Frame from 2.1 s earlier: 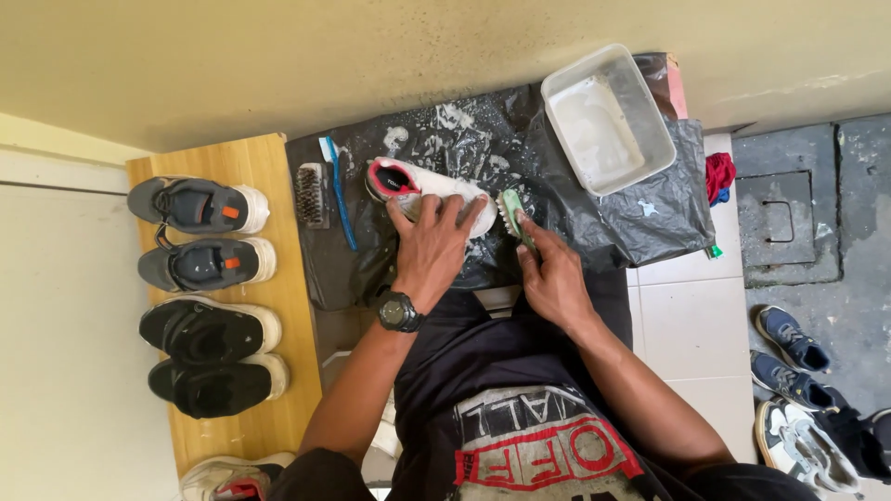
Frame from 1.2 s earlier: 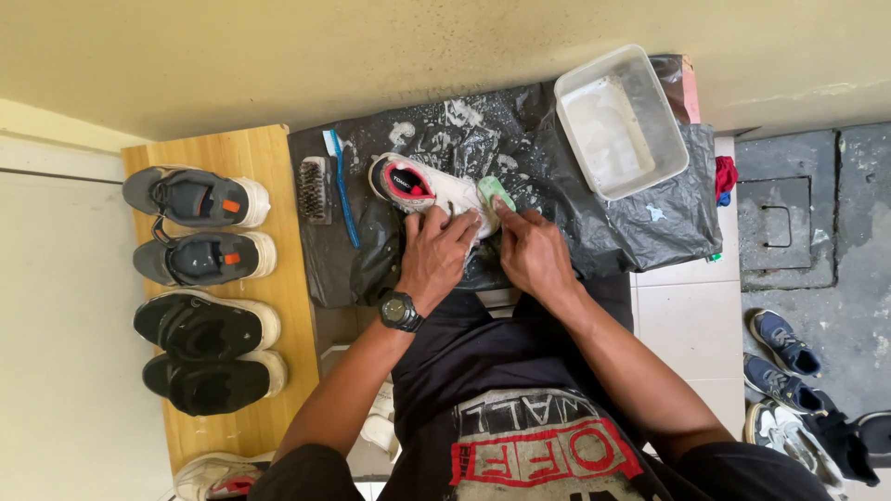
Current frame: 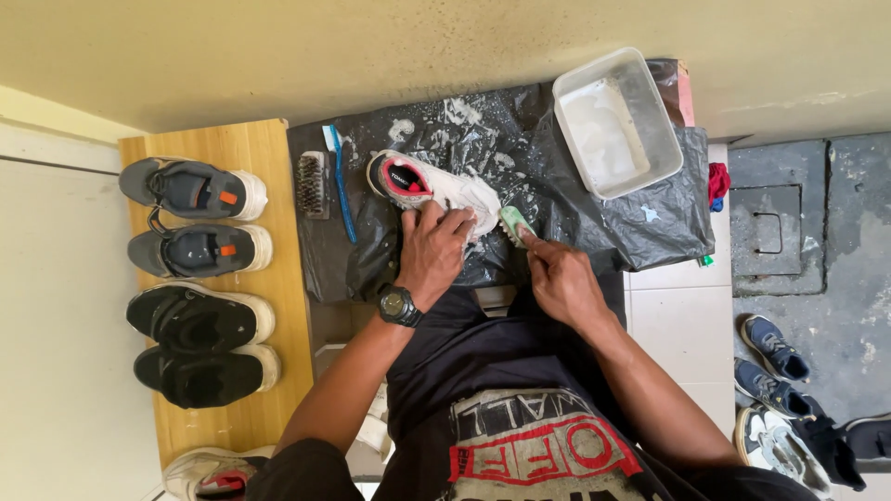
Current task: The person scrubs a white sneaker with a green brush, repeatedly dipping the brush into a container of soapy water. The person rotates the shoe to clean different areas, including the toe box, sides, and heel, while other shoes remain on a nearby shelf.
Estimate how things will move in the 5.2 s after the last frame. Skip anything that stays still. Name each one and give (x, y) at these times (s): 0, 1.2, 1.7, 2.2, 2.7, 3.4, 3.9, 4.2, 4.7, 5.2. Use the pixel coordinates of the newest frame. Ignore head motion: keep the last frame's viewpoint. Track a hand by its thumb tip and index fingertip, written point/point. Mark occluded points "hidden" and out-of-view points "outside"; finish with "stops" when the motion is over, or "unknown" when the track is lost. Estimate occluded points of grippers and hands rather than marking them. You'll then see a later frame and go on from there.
green scrub brush: (517, 227) (489, 192) (509, 220) (493, 203) (474, 180) (510, 222) (492, 198) (471, 176) (493, 198) (521, 220)
right hand: (528, 257)/(515, 236) (502, 225)/(487, 199) (527, 252)/(512, 230) (508, 235)/(497, 212) (493, 211)/(474, 185) (533, 255)/(517, 234) (509, 232)/(497, 207) (491, 208)/(476, 182) (514, 231)/(500, 204) (536, 254)/(519, 222)

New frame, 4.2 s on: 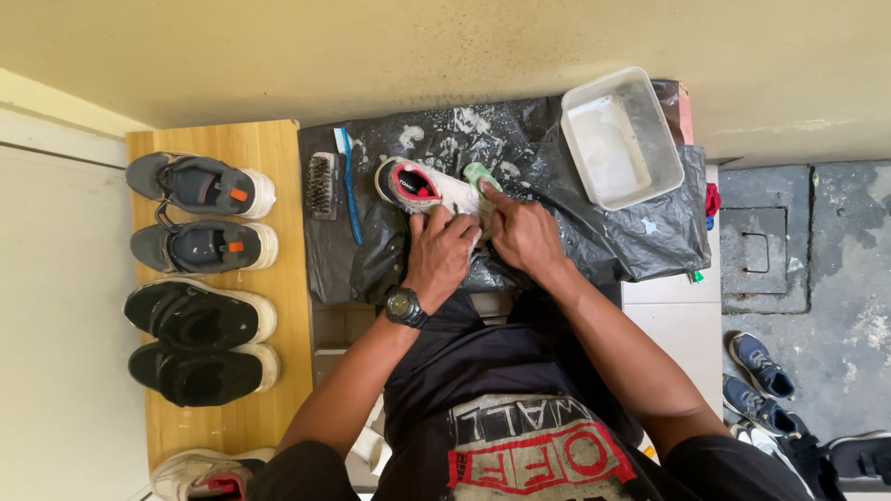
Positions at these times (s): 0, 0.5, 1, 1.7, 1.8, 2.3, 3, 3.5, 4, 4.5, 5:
green scrub brush: (482, 182) (503, 204) (530, 227) (482, 186) (480, 183) (500, 206) (510, 224) (486, 189) (493, 196) (526, 228) (494, 204)
right hand: (501, 214)/(486, 189) (523, 237)/(509, 211) (544, 260)/(528, 229) (498, 218)/(483, 190) (495, 217)/(481, 188) (520, 243)/(504, 216) (530, 258)/(514, 231) (502, 226)/(487, 194) (511, 232)/(496, 201) (542, 257)/(528, 233) (512, 242)/(495, 210)

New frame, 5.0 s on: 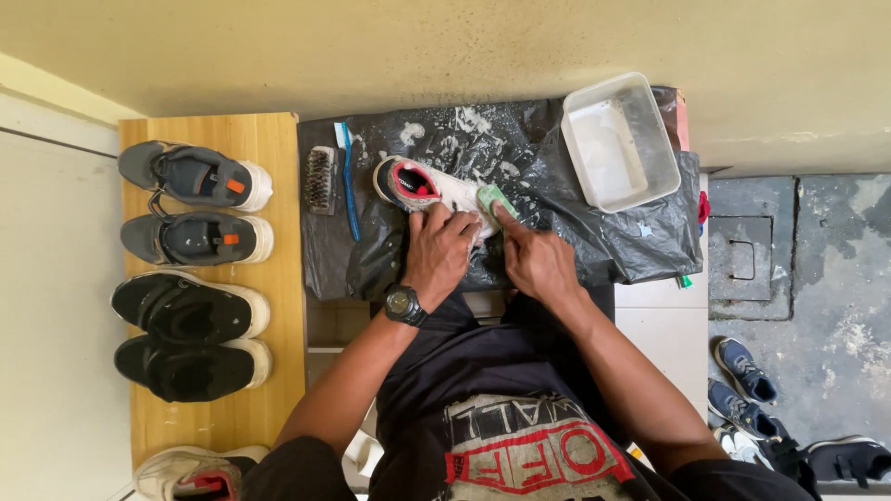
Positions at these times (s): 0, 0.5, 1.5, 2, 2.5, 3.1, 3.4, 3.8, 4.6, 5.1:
green scrub brush: (494, 203) (477, 184) (495, 227) (481, 208) (476, 202) (489, 229) stops
left hand: (477, 236)/(478, 229) (478, 236)/(475, 233) (469, 228)/(463, 240) (474, 233)/(468, 232) (472, 226)/(467, 226) (474, 229)/(466, 225) (463, 238)/(472, 230) (462, 186)/(455, 182) (453, 188)/(445, 165) (459, 178)/(435, 160)
right hand: (511, 241)/(495, 209) (493, 218)/(477, 187) (519, 260)/(502, 238) (490, 241)/(491, 230) (488, 238)/(486, 229) (509, 257)/(505, 245) (516, 255)/(511, 242) (514, 259)/(512, 251) (516, 257)/(510, 245) (516, 257)/(512, 242)

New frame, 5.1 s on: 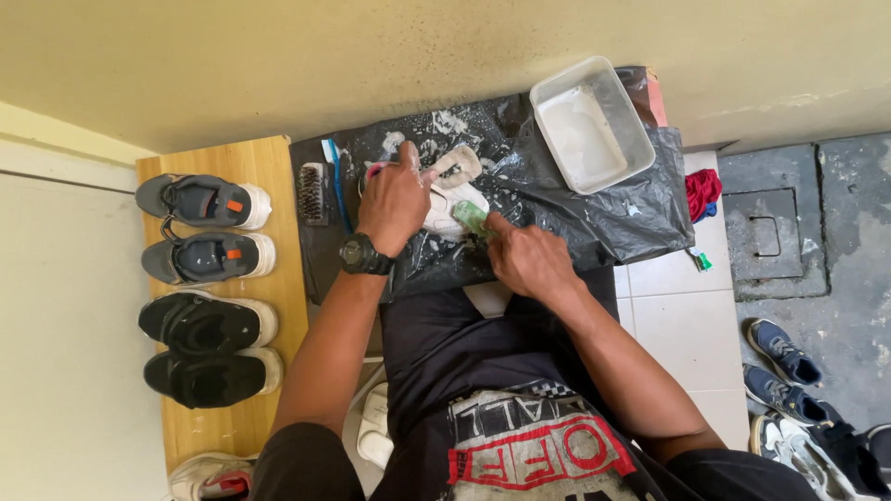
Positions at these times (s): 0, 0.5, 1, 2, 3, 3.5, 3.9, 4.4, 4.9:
green scrub brush: (472, 218) (476, 216) (477, 211) (476, 202) (436, 210) (448, 174) (592, 125) (585, 121) (445, 200)
left hand: (435, 176)/(412, 162) (456, 188)/(444, 169) (462, 190)/(461, 148) (416, 185)/(425, 190) (409, 187)/(420, 188) (406, 183)/(418, 186) (410, 187)/(426, 174) stops
right hand: (496, 246)/(492, 233) (497, 241)/(495, 233) (493, 242)/(493, 231) (489, 236)/(486, 213) (452, 248)/(438, 211) (464, 217)/(450, 177) (601, 157)/(598, 129) (597, 146)/(592, 126) (471, 235)/(453, 202)

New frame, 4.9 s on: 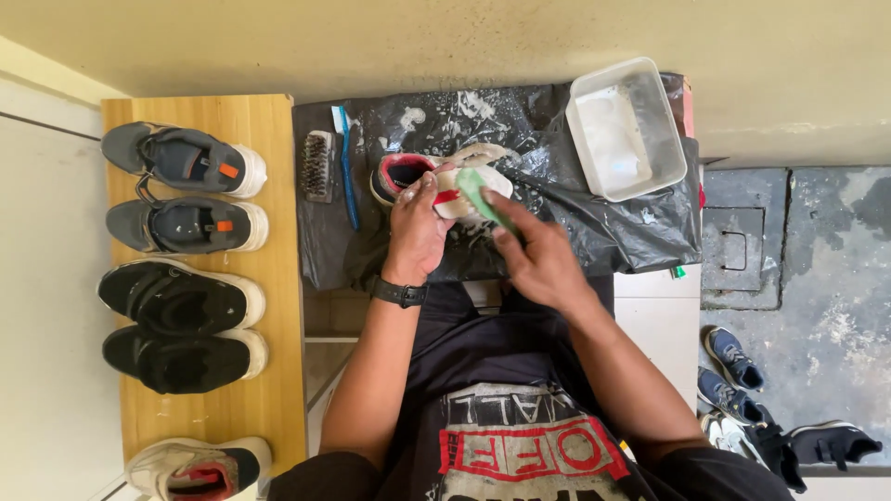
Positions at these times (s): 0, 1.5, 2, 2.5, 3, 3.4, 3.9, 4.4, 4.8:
green scrub brush: (479, 195) (462, 162) (472, 213) (463, 171) (464, 165) (464, 206) (464, 183) (472, 166) (460, 187)
right hand: (503, 235)/(487, 198) (472, 206)/(466, 164) (486, 257)/(475, 216) (470, 214)/(464, 172) (474, 207)/(466, 166) (475, 244)/(465, 207) (474, 224)/(467, 184) (474, 202)/(469, 165) (465, 227)/(460, 189)

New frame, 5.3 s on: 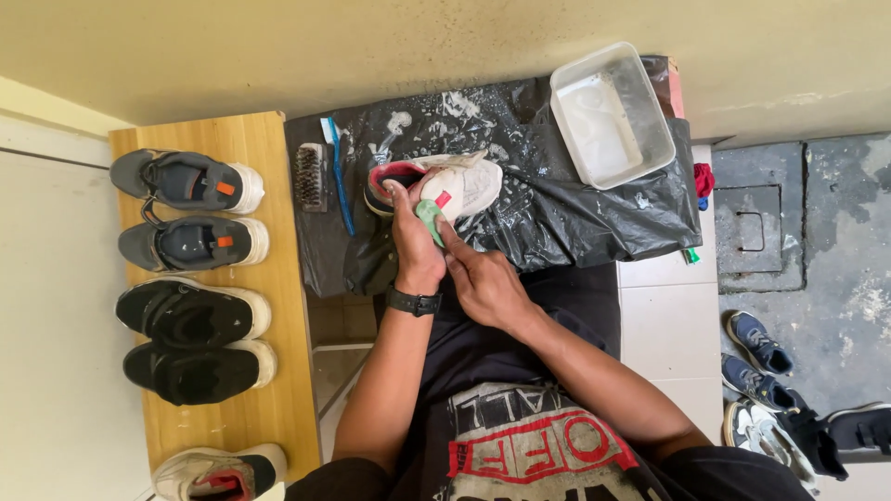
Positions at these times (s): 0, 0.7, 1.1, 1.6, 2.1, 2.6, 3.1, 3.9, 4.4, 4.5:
green scrub brush: (430, 218) (452, 195) (437, 187) (431, 175) (445, 217) (583, 147) (587, 117) (451, 210) (439, 170) (440, 166)
left hand: (387, 182)/(434, 165) (432, 214)/(431, 172) (438, 205)/(440, 161) (441, 206)/(446, 185) (435, 221)/(434, 172) (433, 207)/(431, 172) stops
right hand: (458, 262)/(440, 224) (476, 231)/(462, 197) (460, 232)/(445, 187) (451, 220)/(438, 176) (472, 258)/(452, 215) (595, 194)/(592, 151) (602, 141)/(593, 120) (479, 248)/(459, 213) (462, 209)/(447, 170) (463, 205)/(448, 165)

